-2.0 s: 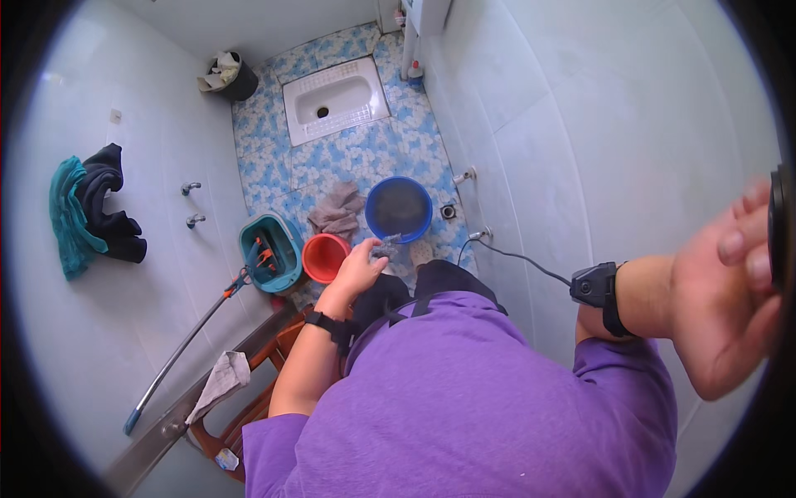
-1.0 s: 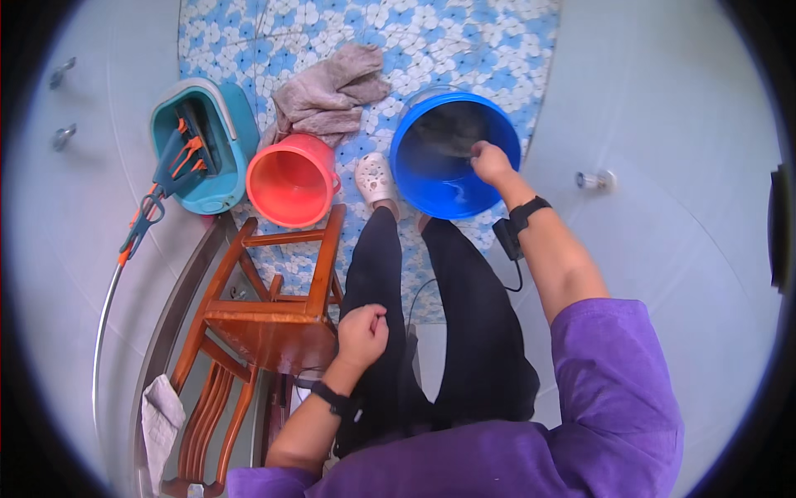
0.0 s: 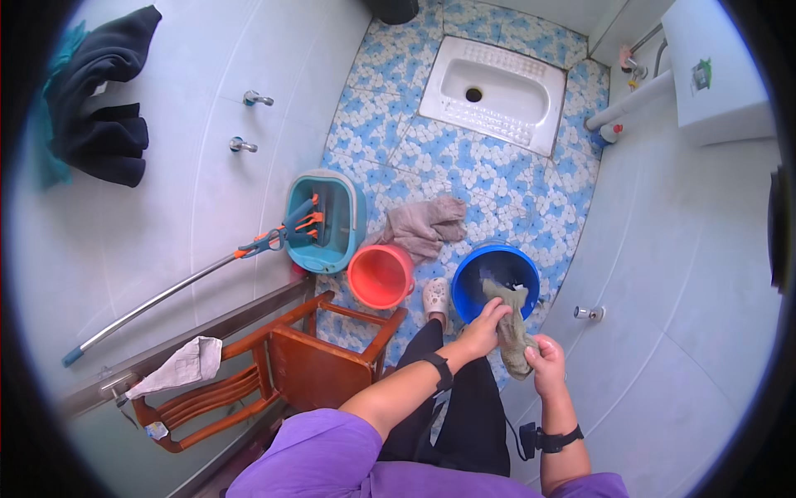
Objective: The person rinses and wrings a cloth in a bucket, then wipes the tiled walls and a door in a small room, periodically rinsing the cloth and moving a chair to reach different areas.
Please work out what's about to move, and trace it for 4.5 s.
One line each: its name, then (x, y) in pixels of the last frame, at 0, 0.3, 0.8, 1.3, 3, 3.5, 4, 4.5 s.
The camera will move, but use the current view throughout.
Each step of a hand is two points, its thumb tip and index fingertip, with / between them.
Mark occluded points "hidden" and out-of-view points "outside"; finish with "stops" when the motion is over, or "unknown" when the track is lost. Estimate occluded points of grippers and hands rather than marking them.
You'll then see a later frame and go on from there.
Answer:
olive green cloth: (511, 326) (530, 318) (543, 351) (578, 402) (586, 441) outside hidden hidden
left hand: (504, 334)/(508, 302) (527, 334)/(528, 316) (546, 336)/(521, 289) (594, 394)/(590, 372) (648, 417)/(637, 414) outside/(559, 496) outside unknown
right hand: (527, 344)/(525, 338) (555, 307)/(533, 304) (561, 331)/(542, 319) (624, 378)/(589, 359) (606, 461)/(594, 447) unknown

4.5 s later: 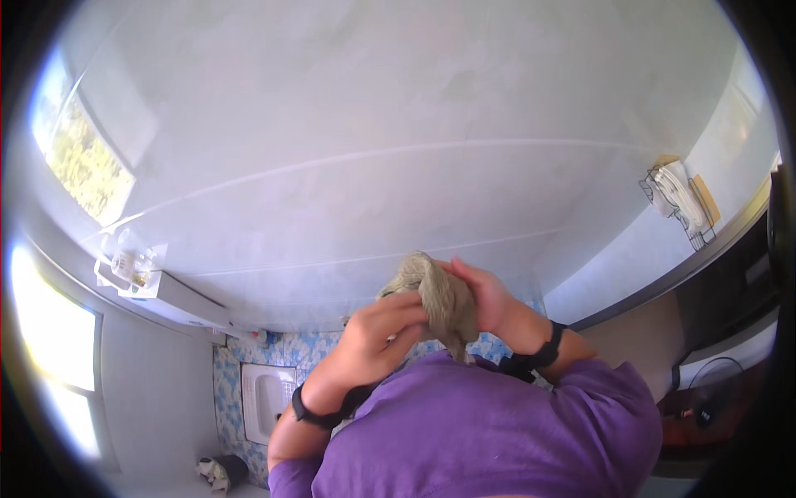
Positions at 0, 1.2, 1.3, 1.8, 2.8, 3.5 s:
olive green cloth: (435, 299) (488, 198) (484, 176) (447, 246) (356, 312) (220, 227)
left hand: (414, 325)/(425, 310) (327, 375)/(332, 372) (329, 374)/(334, 371) (329, 379)/(335, 375) (372, 312)/(359, 300) (216, 216)/(208, 210)
right hand: (454, 253)/(415, 265) (507, 199)/(504, 174) (504, 184)/(499, 161) (462, 212)/(456, 211) (426, 211)/(412, 189) (456, 20)/outside

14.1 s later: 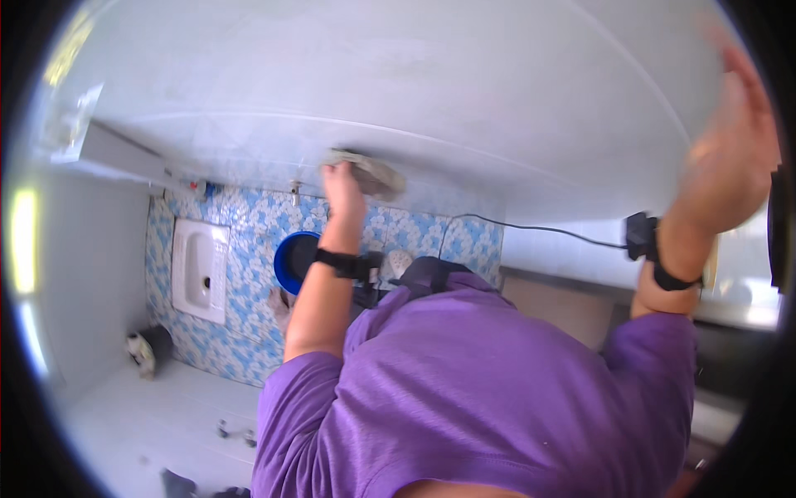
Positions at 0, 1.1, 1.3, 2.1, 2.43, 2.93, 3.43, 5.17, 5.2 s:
olive green cloth: (371, 176) (502, 178) (557, 202) (604, 217) (433, 185) (622, 222) (436, 189) (240, 208) (236, 197)
right hand: (725, 75)/(720, 57) (529, 189)/(520, 170) (561, 198)/(544, 188) (610, 218)/(601, 217) (475, 193)/(464, 182) (636, 225)/(633, 229) (469, 188)/(458, 180) (570, 40)/outside (574, 19)/outside

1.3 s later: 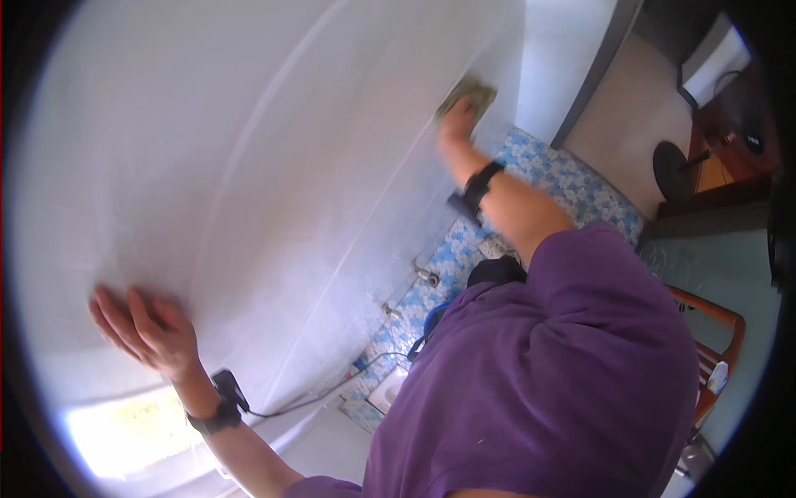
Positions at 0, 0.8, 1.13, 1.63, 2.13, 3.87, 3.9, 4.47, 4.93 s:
olive green cloth: (468, 97) (505, 36) (424, 206) (515, 15) (429, 203) (357, 373) (347, 373) (316, 376) (365, 347)
left hand: (145, 296)/(126, 285) (157, 327)/(138, 325) (152, 326)/(129, 321) (149, 351)/(131, 347) (143, 323)/(137, 329) (351, 378)/(352, 374) (339, 379)/(341, 377) (310, 374)/(311, 378) (359, 347)/(360, 342)
right hand: (461, 95)/(451, 105) (506, 30)/(506, 38) (446, 167)/(435, 171) outside/(526, 1) (440, 172)/(431, 176) (212, 286)/(196, 300) (199, 295)/(181, 307) (173, 276)/(143, 281) unknown

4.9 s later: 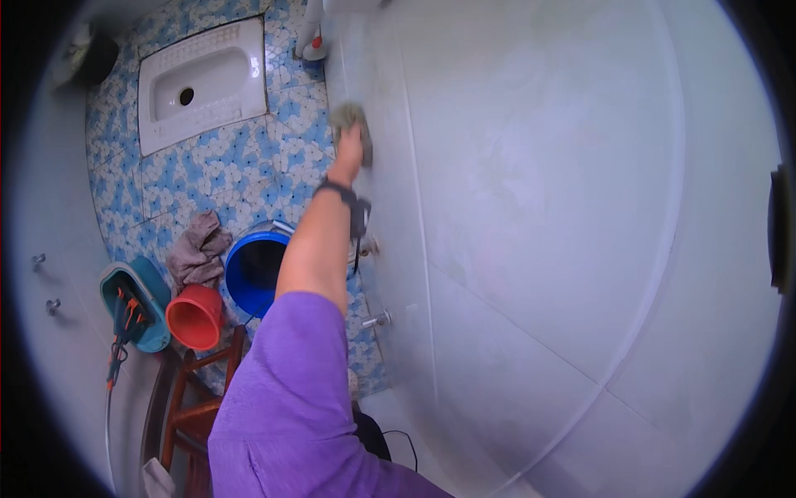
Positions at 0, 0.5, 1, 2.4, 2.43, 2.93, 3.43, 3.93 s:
olive green cloth: (352, 127) (374, 37) (380, 177) (366, 136) (368, 144) (400, 253) (423, 326) (389, 280)
left hand: (362, 125)/(365, 124) (369, 27)/(371, 24) (387, 170)/(389, 166) (386, 137)/(374, 135) (384, 146)/(374, 144) (412, 250)/(408, 244) (438, 328)/(423, 312) (397, 278)/(389, 276)

